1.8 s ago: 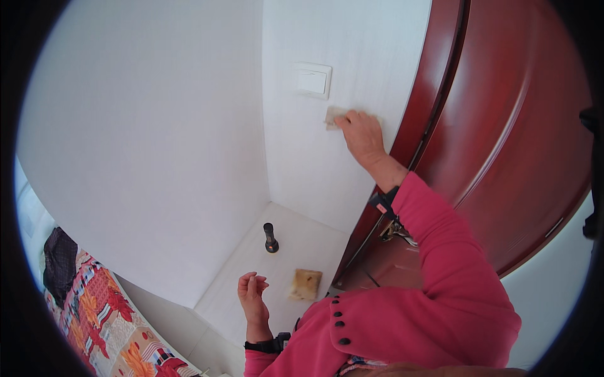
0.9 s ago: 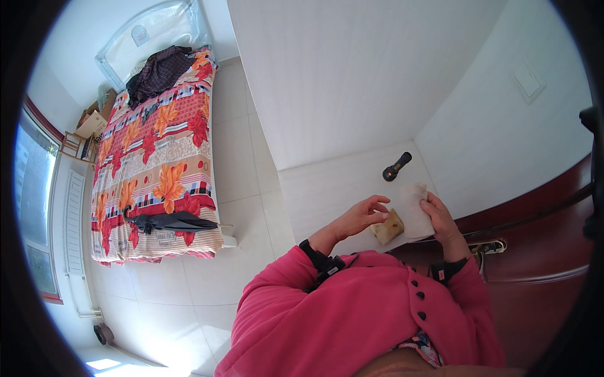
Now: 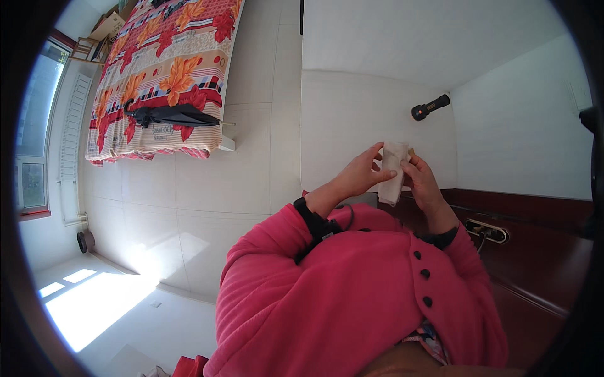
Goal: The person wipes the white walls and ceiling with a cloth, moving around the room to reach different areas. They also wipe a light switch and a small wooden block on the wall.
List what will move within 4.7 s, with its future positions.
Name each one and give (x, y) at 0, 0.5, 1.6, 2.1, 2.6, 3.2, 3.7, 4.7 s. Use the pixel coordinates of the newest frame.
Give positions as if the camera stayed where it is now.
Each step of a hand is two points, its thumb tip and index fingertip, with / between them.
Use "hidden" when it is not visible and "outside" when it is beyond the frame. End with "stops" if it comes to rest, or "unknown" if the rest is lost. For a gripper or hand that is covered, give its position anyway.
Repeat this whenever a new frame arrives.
beige cleaning cloth: (393, 171) (383, 192) (334, 163) (313, 132) (308, 87) (325, 129) (330, 130) (324, 164)
left hand: (392, 171)/(382, 145) (373, 197)/(375, 175) (307, 153)/(298, 152) (316, 162)/(303, 148) (325, 172)/(311, 147) (288, 104)/(271, 87) outside outside
right hand: (403, 161)/(396, 158) (397, 173)/(388, 170) (339, 181)/(334, 159) (314, 151)/(312, 127) (305, 102)/(308, 86) (323, 149)/(322, 130) (322, 143)/(335, 127) (303, 172)/(318, 162)

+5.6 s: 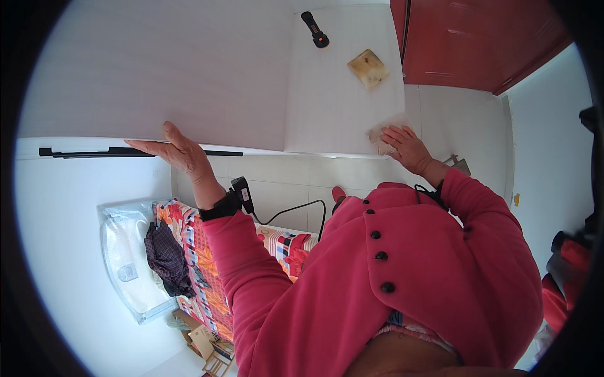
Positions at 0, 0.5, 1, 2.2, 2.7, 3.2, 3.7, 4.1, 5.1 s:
beige cleaning cloth: (385, 136) (398, 127) (401, 124) (356, 129) (316, 136) (315, 138) (319, 140) (297, 183) (281, 191)
left hand: (167, 120)/(127, 131) (191, 123)/(131, 129) (179, 183)/(165, 175) (210, 176)/(217, 167) (276, 167)/(284, 160) (292, 158)/(301, 142) (278, 165)/(292, 151) (286, 189)/(300, 161) (288, 197)/(291, 193)
right hand: (392, 155)/(383, 137) (393, 143)/(397, 125) (400, 141)/(400, 122) (341, 142)/(352, 126) (298, 145)/(309, 131) (296, 146)/(300, 139) (299, 145)/(309, 135) (304, 189)/(304, 176) (316, 269)/(310, 265)

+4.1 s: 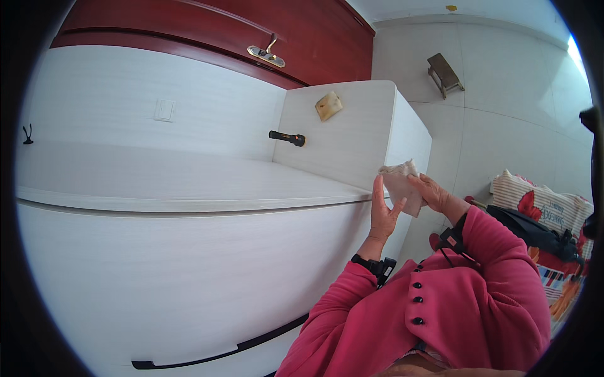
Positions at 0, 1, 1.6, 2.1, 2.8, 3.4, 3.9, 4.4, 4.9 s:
beige cleaning cloth: (402, 186) (418, 225) (425, 228) (433, 181) (377, 169) (359, 126) (246, 33) (253, 122) (276, 177)
black folded umbrella: (533, 232) (538, 235) (539, 232) (539, 131) (417, 6) outside outside hidden (42, 133)
left hand: (406, 199)/(380, 175) (426, 221)/(425, 217) (432, 222)/(429, 219) (439, 179)/(437, 173) (380, 163)/(377, 154) (363, 118)/(356, 113) (240, 29)/(216, 26) (246, 129)/(212, 100) (273, 181)/(247, 161)
right hand: (408, 176)/(400, 181) (521, 223)/(516, 233) (529, 223)/(527, 227) (530, 129)/(528, 127) (434, 51)/(437, 50) (344, 5)/(334, 1) outside/(175, 1) (63, 93)/(69, 100) (84, 135)/(87, 139)

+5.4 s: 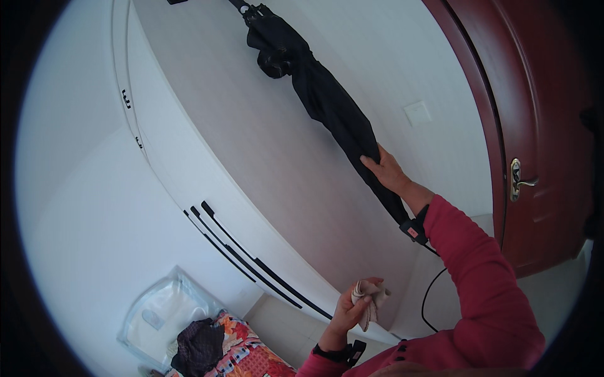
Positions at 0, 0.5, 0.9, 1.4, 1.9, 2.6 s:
beige cleaning cloth: (370, 300) (366, 306) (362, 311) (356, 317) (358, 321) (356, 323)
black folded umbrella: (330, 102) (327, 108) (332, 102) (321, 93) (318, 99) (342, 135)
left hand: (368, 296)/(375, 286) (365, 302)/(372, 292) (361, 308)/(368, 298) (354, 313)/(360, 306) (355, 316)/(362, 306) (351, 321)/(361, 309)
right hand: (361, 155)/(364, 146) (357, 165)/(372, 138) (346, 142)/(365, 111) (349, 135)/(355, 113) (341, 141)/(352, 115) (378, 319)/(372, 309)

